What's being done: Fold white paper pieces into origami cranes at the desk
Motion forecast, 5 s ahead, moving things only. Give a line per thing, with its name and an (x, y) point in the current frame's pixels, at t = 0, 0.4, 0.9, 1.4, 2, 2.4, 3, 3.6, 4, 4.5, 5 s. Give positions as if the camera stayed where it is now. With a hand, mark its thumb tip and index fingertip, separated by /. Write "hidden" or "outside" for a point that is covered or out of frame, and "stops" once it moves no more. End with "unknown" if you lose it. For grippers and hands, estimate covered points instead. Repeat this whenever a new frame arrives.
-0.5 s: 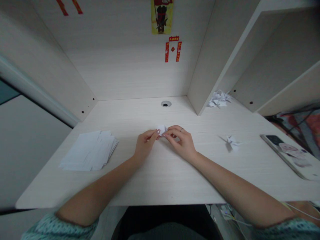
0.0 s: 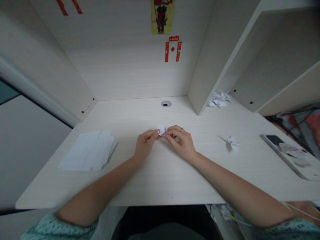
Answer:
left hand: (159, 132)/(160, 139) (157, 130)/(159, 137) (161, 133)/(158, 120) (160, 132)/(157, 122) (163, 135)/(158, 123) (165, 136)/(160, 126) (163, 135)/(158, 123) (164, 136)/(159, 123) (165, 139)/(162, 128) (162, 136)/(160, 129) (160, 135)/(157, 122)
right hand: (165, 136)/(164, 137) (166, 137)/(163, 135) (165, 139)/(164, 140) (167, 135)/(166, 136) (167, 137)/(165, 136) (172, 133)/(169, 132) (167, 137)/(164, 134) (168, 136)/(165, 132) (171, 133)/(167, 132) (171, 131)/(170, 132) (168, 138)/(164, 129)

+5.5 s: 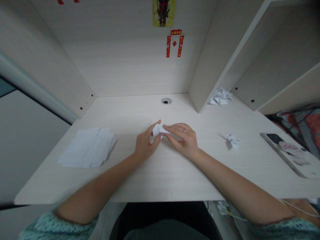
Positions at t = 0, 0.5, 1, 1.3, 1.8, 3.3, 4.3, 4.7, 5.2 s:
partly folded white origami paper: (158, 131) (158, 130) (159, 132) (160, 131) (159, 128) (162, 127) (163, 125) (162, 126) (162, 127)
right hand: (167, 135)/(163, 128) (166, 136)/(162, 129) (166, 138)/(160, 132) (164, 137)/(160, 127) (165, 134)/(162, 125) (166, 129)/(162, 124) (167, 127)/(163, 123) (167, 128)/(164, 124) (167, 129)/(164, 124)

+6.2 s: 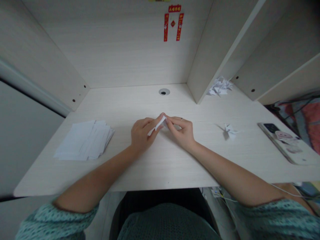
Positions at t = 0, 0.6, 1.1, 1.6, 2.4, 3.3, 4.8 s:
left hand: (161, 128)/(162, 115) (160, 129)/(164, 120) (161, 130)/(165, 127) (166, 136)/(167, 129) (157, 124)/(157, 121) (160, 128)/(161, 126) (159, 122)/(158, 122)
right hand: (167, 122)/(161, 118) (165, 125)/(160, 119) (162, 128)/(158, 121) (164, 125)/(160, 120) (166, 122)/(164, 116) (165, 125)/(161, 119) (158, 127)/(158, 123)

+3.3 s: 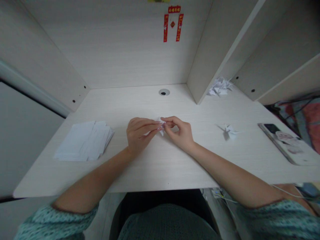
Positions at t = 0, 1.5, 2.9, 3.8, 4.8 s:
partly folded white origami paper: (160, 125) (156, 122) (154, 121) (156, 125) (158, 120)
left hand: (160, 129)/(160, 126) (159, 123)/(158, 122) (154, 117)/(157, 117) (160, 124)/(160, 125) (158, 123)/(154, 110)
right hand: (165, 125)/(161, 120) (158, 128)/(158, 124) (160, 129)/(159, 123) (158, 128)/(159, 129) (164, 120)/(161, 129)

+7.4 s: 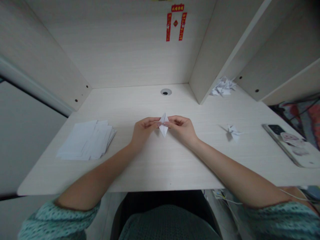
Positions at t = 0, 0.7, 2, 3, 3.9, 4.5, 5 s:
partly folded white origami paper: (163, 125) (165, 127) (163, 128) (161, 128) (165, 120) (159, 118) (159, 119)
left hand: (163, 124)/(161, 120) (164, 124)/(162, 129) (159, 121)/(160, 127) (155, 117)/(156, 129) (148, 112)/(153, 114) (160, 121)/(163, 123) (156, 119)/(150, 108)
right hand: (164, 124)/(164, 121) (165, 123)/(162, 120) (161, 127)/(162, 132) (160, 129)/(162, 133) (166, 120)/(165, 123) (161, 128)/(159, 116) (167, 123)/(163, 120)

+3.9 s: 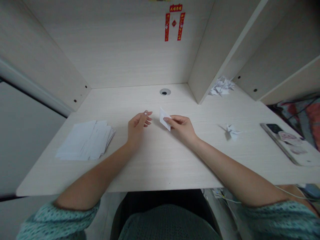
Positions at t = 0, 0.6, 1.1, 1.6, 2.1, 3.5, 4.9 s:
partly folded white origami paper: (165, 119) (158, 118) stops
left hand: (147, 112)/(153, 114) (159, 121)/(162, 123) (155, 118)/(150, 108) (156, 119)/(155, 111) (158, 121)/(157, 111) (159, 121)/(158, 113) (158, 121)/(144, 106)
right hand: (165, 119)/(164, 123) (160, 128)/(158, 116) (166, 122)/(163, 120) (163, 125)/(161, 124) (162, 123)/(162, 125) (162, 124)/(163, 129) (164, 126)/(163, 127)

